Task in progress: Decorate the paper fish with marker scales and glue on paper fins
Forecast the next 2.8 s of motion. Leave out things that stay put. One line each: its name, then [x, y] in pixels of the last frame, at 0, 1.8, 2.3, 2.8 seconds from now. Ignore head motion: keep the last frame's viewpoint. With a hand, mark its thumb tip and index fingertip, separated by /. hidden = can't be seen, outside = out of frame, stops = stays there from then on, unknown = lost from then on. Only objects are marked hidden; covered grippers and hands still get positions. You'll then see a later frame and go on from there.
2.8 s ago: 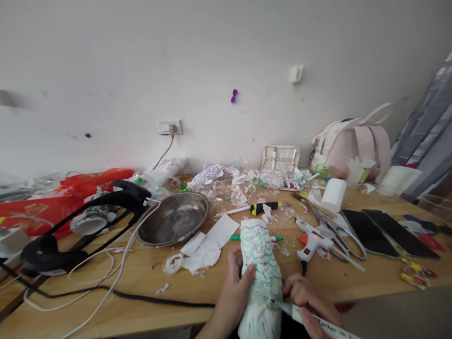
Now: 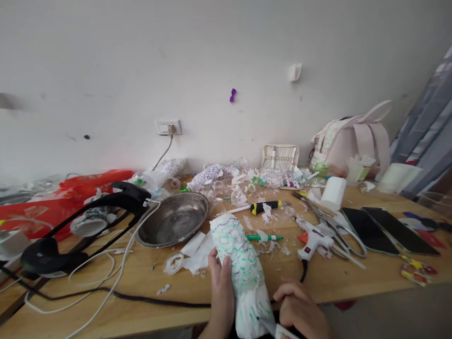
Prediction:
white paper fish with green scales: [241, 273] [228, 273] [226, 273] [231, 268]
white marker pen: [280, 331] [273, 331] [296, 311] [291, 306]
left hand: [224, 253]/[221, 247] [210, 253]/[216, 252] [208, 252]/[217, 251] [216, 247]/[224, 251]
right hand: [284, 333]/[288, 334] [268, 323]/[274, 332] [267, 301]/[265, 300] [271, 309]/[276, 300]

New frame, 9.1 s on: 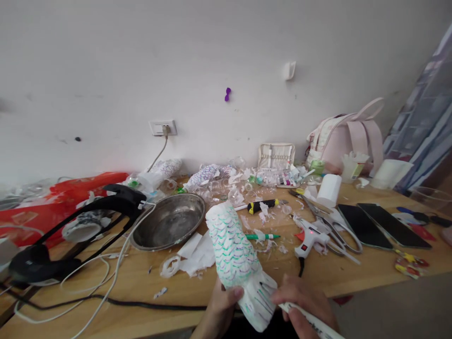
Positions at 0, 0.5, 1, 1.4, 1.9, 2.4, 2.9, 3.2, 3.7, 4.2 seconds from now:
white paper fish with green scales: [238, 263] [241, 264] [238, 263] [231, 258] [227, 260] [227, 255] [229, 253] [231, 249] [229, 248] [234, 251]
white marker pen: [309, 318] [325, 312] [326, 307] [316, 328] [296, 328] [276, 329] [268, 329] [267, 318] [275, 317] [333, 297]
left hand: [239, 288]/[245, 263] [241, 291]/[247, 264] [235, 289]/[247, 270] [224, 273]/[238, 264] [213, 264]/[229, 258] [215, 256]/[227, 252] [219, 253]/[230, 248] [225, 252]/[233, 250] [222, 249]/[232, 244] [229, 261]/[241, 252]
right hand: [295, 309]/[278, 305] [297, 295]/[279, 298] [305, 290]/[285, 294] [322, 325]/[295, 331] outside outside outside [258, 325]/[246, 310] [269, 307]/[257, 307] [318, 286]/[314, 280]

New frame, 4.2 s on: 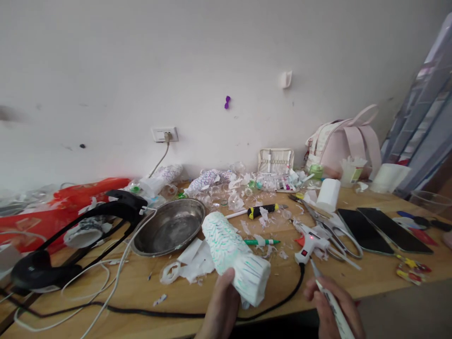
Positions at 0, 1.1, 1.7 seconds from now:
white paper fish with green scales: [234, 256] [253, 261] [252, 260]
white marker pen: [333, 303] [290, 299] [283, 302]
left hand: [229, 266]/[241, 257] [258, 275]/[242, 251] [263, 279]/[248, 248]
right hand: [317, 291]/[314, 286] [282, 308]/[275, 293] [273, 303]/[266, 289]

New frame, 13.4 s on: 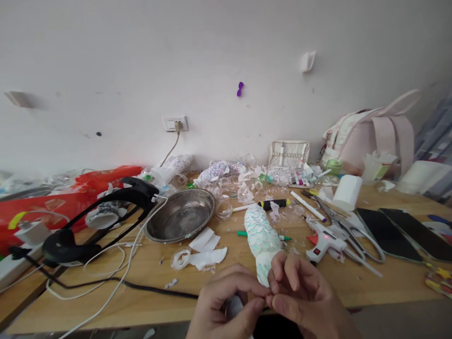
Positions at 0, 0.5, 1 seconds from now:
white paper strip: [236, 309] [240, 315] [246, 321]
left hand: [265, 298]/[273, 297] [257, 296]/[278, 305] [272, 289]/[269, 295]
right hand: [279, 300]/[294, 296] [280, 296]/[299, 318] unknown

